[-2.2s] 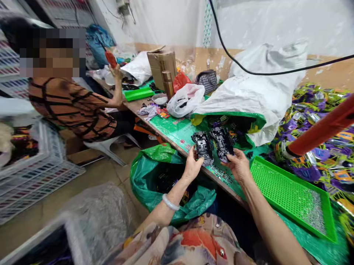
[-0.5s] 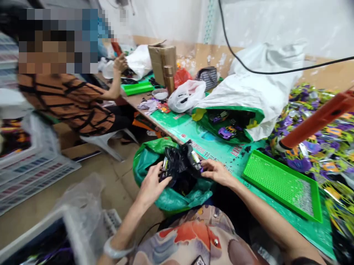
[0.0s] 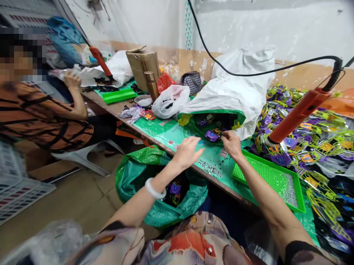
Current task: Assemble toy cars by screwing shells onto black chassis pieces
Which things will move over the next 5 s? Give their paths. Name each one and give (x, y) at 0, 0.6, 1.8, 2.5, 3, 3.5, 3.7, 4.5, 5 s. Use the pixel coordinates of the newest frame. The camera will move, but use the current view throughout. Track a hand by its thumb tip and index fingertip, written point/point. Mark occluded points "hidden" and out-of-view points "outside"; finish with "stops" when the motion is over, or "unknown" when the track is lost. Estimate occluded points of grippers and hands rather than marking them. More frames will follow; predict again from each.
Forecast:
toy car with black chassis: (213, 135) (208, 136) (183, 151) (178, 154) (158, 187) hidden hidden hidden hidden
toy car with black chassis: hidden (220, 132) (207, 142) (205, 145) (174, 186) hidden hidden hidden hidden
toy car with black chassis: hidden hidden hidden hidden hidden hidden (206, 123) (184, 139) (169, 148)
toy car with black chassis: hidden hidden hidden hidden hidden (227, 127) (229, 128) (204, 140) (204, 150)
left hand: (204, 149)/(203, 140) (210, 143)/(208, 133) (175, 151)/(186, 149) (172, 155)/(180, 153) (149, 177)/(142, 168) (204, 127)/(201, 124) (210, 126)/(207, 123) (184, 150)/(176, 142) (172, 159)/(158, 152)
right hand: (223, 137)/(220, 134) (217, 130)/(222, 130) (210, 156)/(210, 155) (210, 159)/(209, 158) (184, 178)/(180, 171) (228, 133)/(226, 131) (228, 130)/(226, 131) (208, 148)/(210, 149) (203, 161)/(205, 164)

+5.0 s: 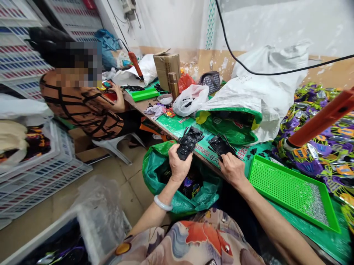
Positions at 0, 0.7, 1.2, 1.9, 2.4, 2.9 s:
toy car with black chassis: (189, 143) (187, 180) hidden hidden hidden hidden
toy car with black chassis: hidden hidden hidden hidden (217, 126) (211, 147)
toy car with black chassis: hidden hidden hidden hidden (235, 123) (241, 145)
left hand: (191, 153)/(180, 145) (175, 188)/(178, 180) (218, 138)/(219, 134) unknown
right hand: (220, 158)/(223, 161) (207, 180)/(208, 177) (240, 155)/(239, 153) unknown

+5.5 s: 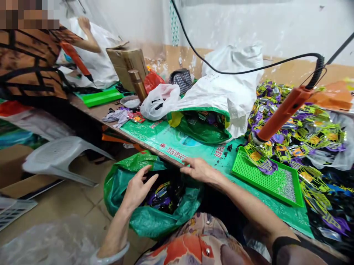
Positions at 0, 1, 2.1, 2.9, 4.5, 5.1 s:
right hand: (182, 168)/(182, 165) (214, 122)/(213, 115) (217, 154)/(205, 147) (216, 155)/(204, 148) (177, 191)/(174, 184) unknown

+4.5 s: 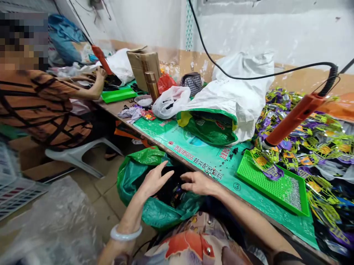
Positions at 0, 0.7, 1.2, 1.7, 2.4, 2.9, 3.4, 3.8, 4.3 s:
toy car with black chassis: hidden hidden hidden hidden (201, 152) (199, 150) (193, 152) (190, 155) (181, 160)
toy car with black chassis: hidden hidden hidden hidden (214, 136) (214, 134) (220, 140) (217, 144) (209, 150)

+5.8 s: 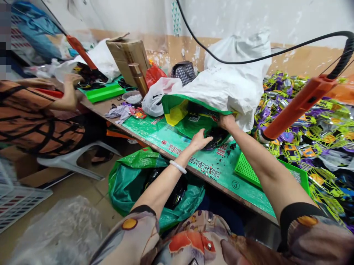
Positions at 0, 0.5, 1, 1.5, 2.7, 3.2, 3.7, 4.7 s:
toy car with black chassis: (213, 140) (198, 145) (178, 156) (174, 162) hidden hidden hidden hidden
toy car with black chassis: hidden (220, 120) (202, 140) (203, 148) hidden hidden hidden hidden
toy car with black chassis: hidden hidden hidden hidden hidden hidden (212, 118) (191, 153)
left hand: (213, 139)/(208, 131) (196, 148)/(196, 143) (166, 152)/(176, 149) (162, 161)/(169, 156) (187, 138)/(186, 131) (187, 99)/(189, 95) unknown
right hand: (220, 120)/(220, 115) (223, 122)/(224, 119) (215, 148)/(212, 140) (217, 153)/(211, 146) (201, 131)/(199, 124) (198, 107)/(200, 99) (207, 119)/(209, 114) (199, 166)/(201, 160)

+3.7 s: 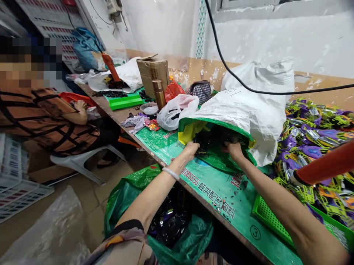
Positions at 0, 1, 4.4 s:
toy car with black chassis: (229, 140) (206, 184) hidden
green woven sack: (159, 217) (159, 217) (139, 208)
right hand: (223, 140)/(226, 134) (216, 205)/(218, 194) (184, 199)/(187, 199)

